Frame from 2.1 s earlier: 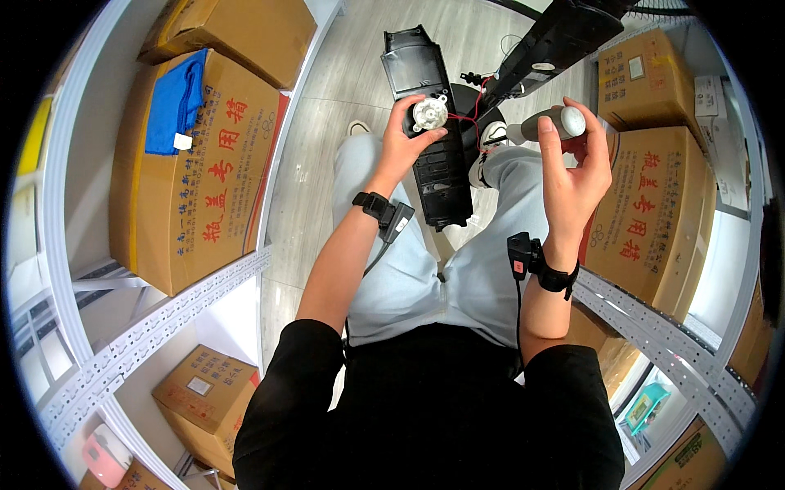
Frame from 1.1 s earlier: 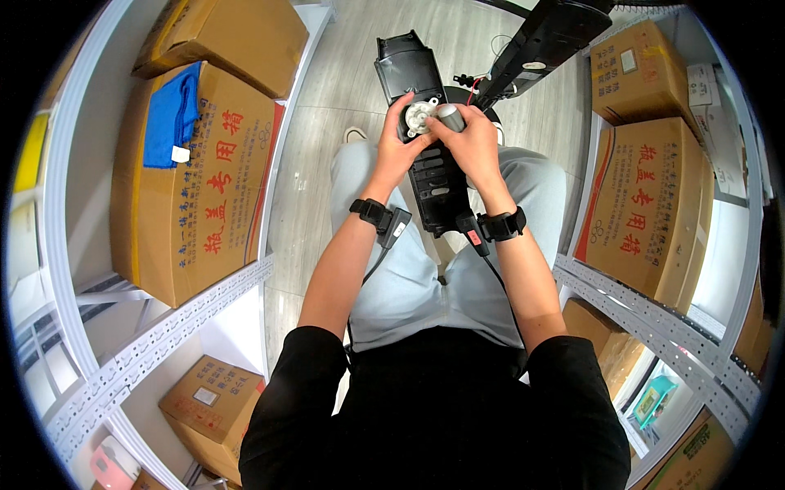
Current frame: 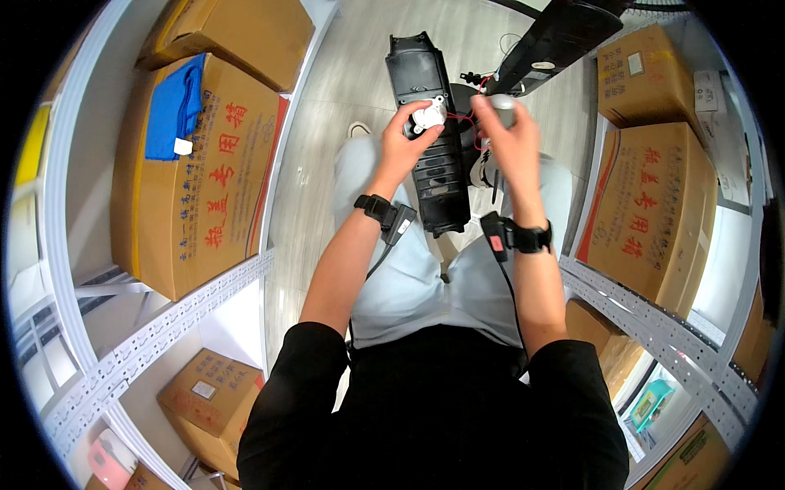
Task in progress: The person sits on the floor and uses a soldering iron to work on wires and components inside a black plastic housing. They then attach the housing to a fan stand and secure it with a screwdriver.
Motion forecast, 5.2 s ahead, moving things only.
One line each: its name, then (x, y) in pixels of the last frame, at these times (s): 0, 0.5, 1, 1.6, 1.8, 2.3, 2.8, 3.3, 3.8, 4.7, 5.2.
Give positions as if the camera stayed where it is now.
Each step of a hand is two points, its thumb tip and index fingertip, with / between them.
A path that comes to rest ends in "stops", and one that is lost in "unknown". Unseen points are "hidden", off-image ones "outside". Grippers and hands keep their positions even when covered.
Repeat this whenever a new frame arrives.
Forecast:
gray and white screwdriver: (499, 118) (475, 129) (473, 100) (493, 120) (490, 118) (495, 116) (499, 115) (504, 114) (506, 109) (488, 103) (471, 91)
left hand: (441, 129)/(431, 104) (438, 126)/(430, 103) (439, 124)/(428, 102) (438, 121)/(426, 101) (434, 118)/(427, 103) (423, 111)/(425, 103) (421, 111)/(426, 103) (422, 111)/(428, 104) (423, 112)/(429, 105) (426, 113)/(423, 101) (430, 117)/(427, 104)
right hand: (475, 103)/(484, 109) (483, 131)/(503, 115) (477, 104)/(498, 91) (513, 121)/(527, 112) (513, 118)/(523, 110) (520, 117)/(528, 111) (532, 108)/(531, 108) (543, 108)/(539, 107) (546, 99)/(541, 95) (501, 101)/(523, 93) (463, 90)/(485, 67)

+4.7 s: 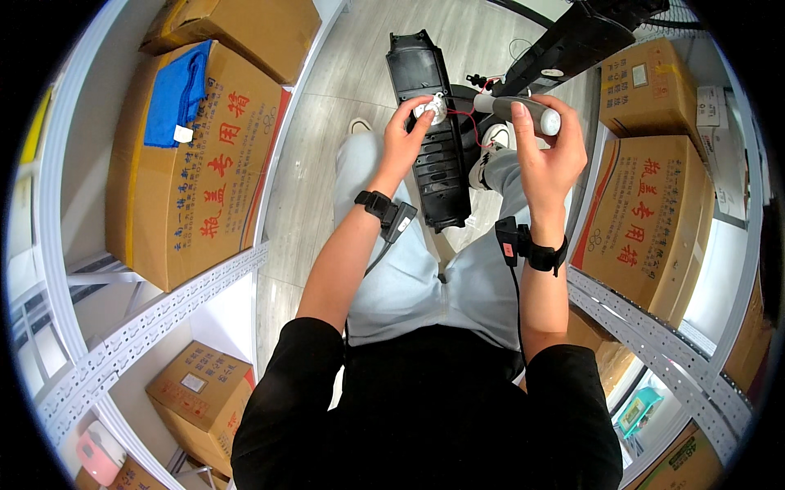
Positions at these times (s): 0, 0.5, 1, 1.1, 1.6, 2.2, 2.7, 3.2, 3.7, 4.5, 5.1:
gray and white screwdriver: (498, 107) (483, 94) (487, 87) (486, 87) (484, 89) (486, 91) (492, 87) (497, 98) (494, 106) (497, 100) (488, 96)
left hand: (432, 113)/(430, 101) (436, 117)/(433, 104) (438, 118)/(433, 102) (438, 118)/(433, 102) (436, 118)/(431, 102) (438, 120)/(434, 101) (437, 118)/(412, 93) (436, 120)/(428, 101) (435, 118)/(421, 94) stops
right hand: (511, 105)/(534, 99) (475, 92)/(499, 71) (488, 80)/(508, 54) (483, 84)/(504, 56) (491, 83)/(511, 53) (488, 82)/(511, 49) (504, 84)/(526, 61) (506, 98)/(524, 72) (503, 105)/(525, 93) stops

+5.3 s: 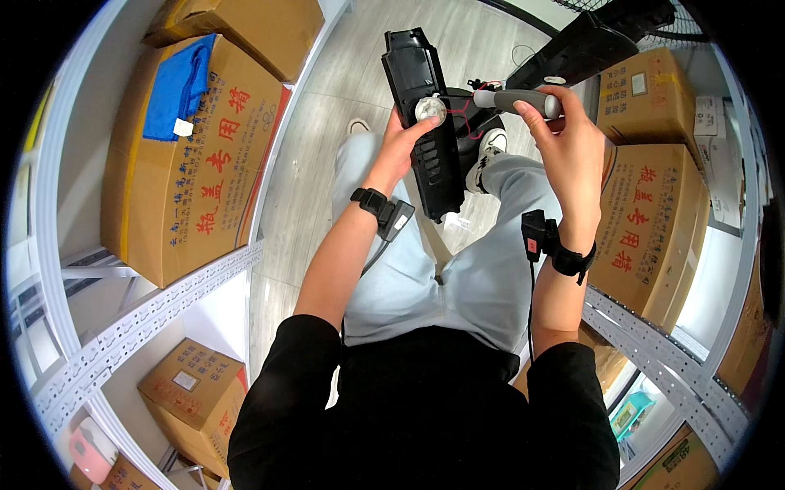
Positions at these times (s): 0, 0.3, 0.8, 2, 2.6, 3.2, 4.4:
gray and white screwdriver: (499, 99) (496, 100) (506, 104) (479, 139) (473, 137) (481, 138) (477, 109)
left hand: (437, 119)/(423, 97) (433, 117)/(422, 97) (415, 101)/(419, 96) (412, 101)/(417, 95) (415, 102)/(419, 97) (411, 101)/(420, 97) (408, 99)/(431, 103)
right hand: (520, 107)/(541, 96) (520, 116)/(533, 94) (523, 111)/(537, 97) (497, 151)/(505, 135) (493, 156)/(493, 139) (504, 153)/(511, 132) (484, 119)/(497, 103)

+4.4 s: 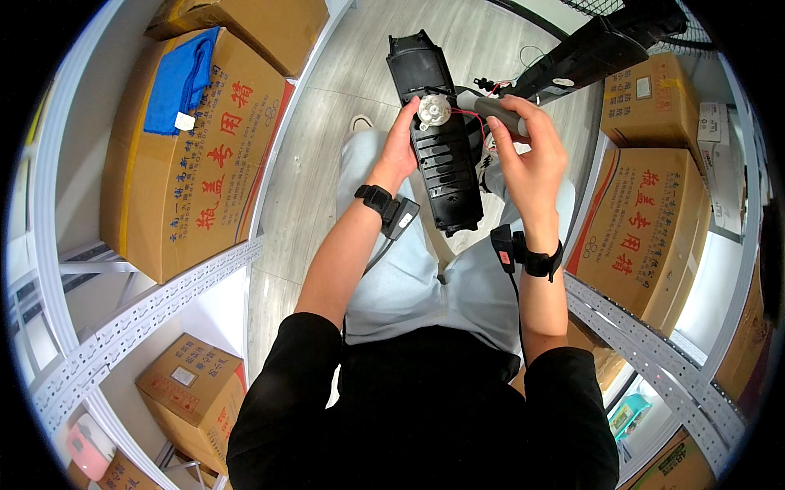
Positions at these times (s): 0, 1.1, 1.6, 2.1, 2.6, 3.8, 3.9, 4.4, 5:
black plastic housing: (435, 134) (428, 128) (428, 126) (427, 122) stops
round white timer with red wires: (434, 110) (414, 96) stops
gray and white screwdriver: (488, 109) (531, 172) (476, 153) hidden hidden (421, 181) stops
black push-button switch assembly with wires: (486, 85) (486, 85) (486, 85) (486, 85) (486, 85) (499, 91) (504, 92) (455, 87) (498, 123)
left hand: (415, 97)/(438, 101) (386, 95)/(413, 89) (386, 93)/(421, 91) (384, 91)/(421, 90) stops
right hand: (493, 119)/(506, 103) (552, 195)/(550, 191) (484, 159)/(477, 151) (454, 179)/(446, 164) (447, 188)/(436, 175) (475, 110)/(484, 96) (476, 108)/(486, 96) (455, 97)/(457, 87) (508, 123)/(524, 109)

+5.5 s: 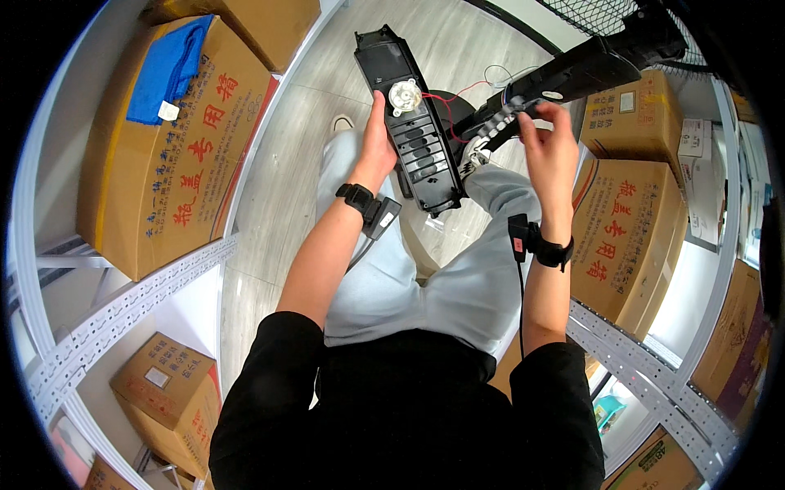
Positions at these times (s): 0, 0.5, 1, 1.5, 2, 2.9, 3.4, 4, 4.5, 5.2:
gray and white screwdriver: (404, 184) hidden hidden hidden hidden hidden hidden (518, 189) (524, 164) (522, 151)
black push-button switch assembly with wires: (498, 126) (424, 159) (419, 155) (421, 151) (425, 152) (431, 149) (426, 148) (421, 150) (429, 153) (427, 156)
left hand: (376, 90)/(409, 90) (381, 90)/(409, 90) (385, 90)/(415, 91) (380, 90)/(412, 89) (403, 100)/(413, 94) (426, 126)/(423, 109) (422, 123)/(421, 109) (422, 125)/(415, 106) (425, 129)/(424, 109) unknown
right hand: (519, 117)/(536, 110) (432, 150)/(435, 136) (424, 142)/(429, 127) (451, 162)/(469, 156) (441, 166)/(442, 156) (456, 155)/(450, 143) (437, 182)/(425, 174) (529, 202)/(531, 195) (532, 186)/(531, 174) (528, 171)/(526, 161)

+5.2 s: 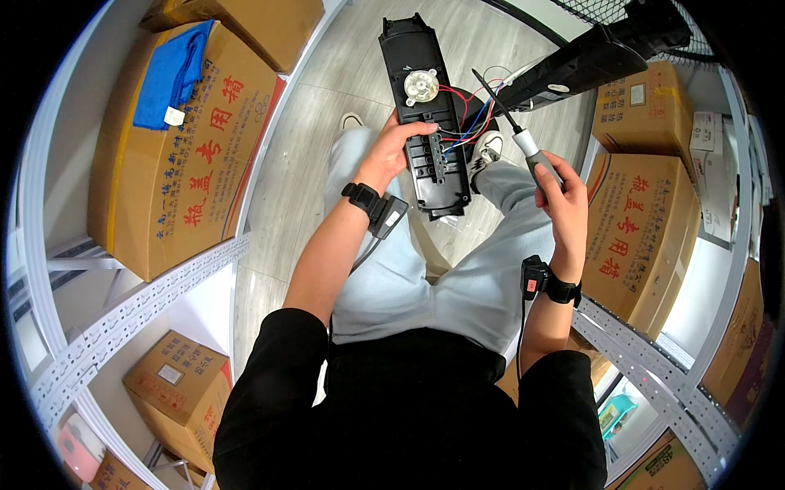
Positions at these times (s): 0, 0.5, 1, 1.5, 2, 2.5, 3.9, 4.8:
gray and white screwdriver: (529, 147) (525, 150) (525, 152) (521, 150) (520, 149) (519, 149) (504, 136) (494, 128)
right hand: (536, 167)/(534, 157) (532, 169)/(530, 160) (533, 172)/(531, 162) (527, 170)/(527, 160) (527, 169)/(525, 160) (526, 170)/(525, 162) (512, 162)/(514, 145) (505, 153)/(508, 133)

